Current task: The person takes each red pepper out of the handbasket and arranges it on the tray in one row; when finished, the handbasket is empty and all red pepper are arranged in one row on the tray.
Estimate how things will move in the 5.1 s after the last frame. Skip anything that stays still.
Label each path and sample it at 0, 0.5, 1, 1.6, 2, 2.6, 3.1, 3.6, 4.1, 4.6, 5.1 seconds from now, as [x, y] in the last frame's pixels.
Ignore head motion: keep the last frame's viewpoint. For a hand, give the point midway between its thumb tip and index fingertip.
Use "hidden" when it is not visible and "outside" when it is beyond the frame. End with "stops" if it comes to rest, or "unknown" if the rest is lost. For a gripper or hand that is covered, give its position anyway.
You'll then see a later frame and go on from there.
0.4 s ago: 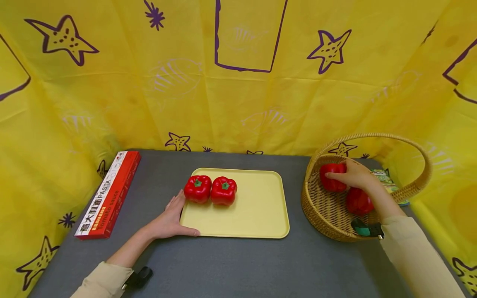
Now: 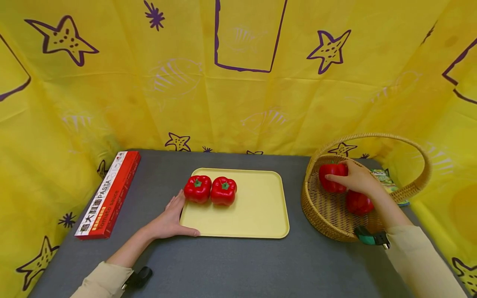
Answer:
red bell pepper: [332, 178] [333, 179] [333, 182] [332, 186] [330, 186] [324, 183] [311, 182] [289, 186] [276, 191] [268, 193] [259, 194]
right hand: [334, 171] [335, 172] [334, 178] [333, 183] [332, 185] [325, 186] [312, 185] [290, 189] [277, 193] [269, 196] [259, 198]

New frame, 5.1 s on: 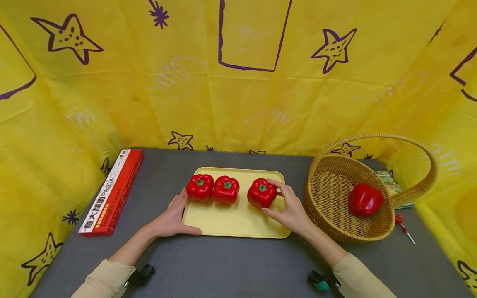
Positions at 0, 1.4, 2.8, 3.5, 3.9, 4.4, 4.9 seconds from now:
red bell pepper: [262, 194] [251, 193] stops
right hand: [262, 197] [253, 196] [275, 189] [298, 186] [313, 184] [328, 181] [344, 177]

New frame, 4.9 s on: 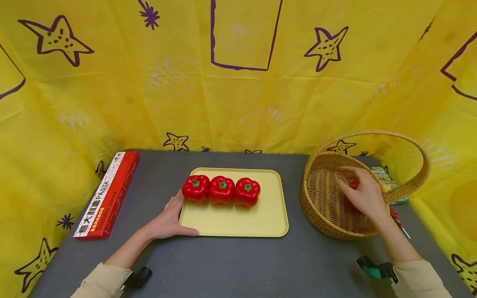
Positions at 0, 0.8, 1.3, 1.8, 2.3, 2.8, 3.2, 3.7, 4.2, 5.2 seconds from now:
red bell pepper: [353, 196] [353, 196] [359, 198] [360, 199] [363, 201] [361, 200] [354, 198] [343, 193] [339, 191] [331, 185]
right hand: [339, 175] [354, 176] [357, 186] [356, 191] [354, 193] [353, 190] [346, 191] [339, 189] [337, 186] [331, 186]

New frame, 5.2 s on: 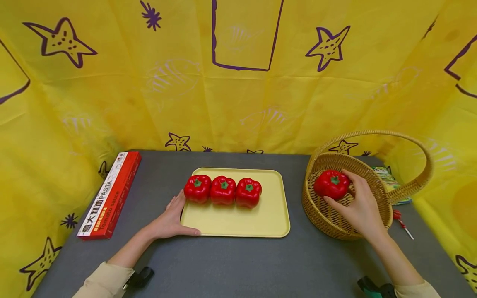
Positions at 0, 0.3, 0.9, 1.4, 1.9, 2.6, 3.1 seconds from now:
red bell pepper: [332, 185] [330, 185] [319, 185] [298, 190] [284, 194] [276, 197] [274, 196]
right hand: [333, 186] [333, 186] [321, 189] [300, 193] [284, 197] [276, 198] [274, 197]

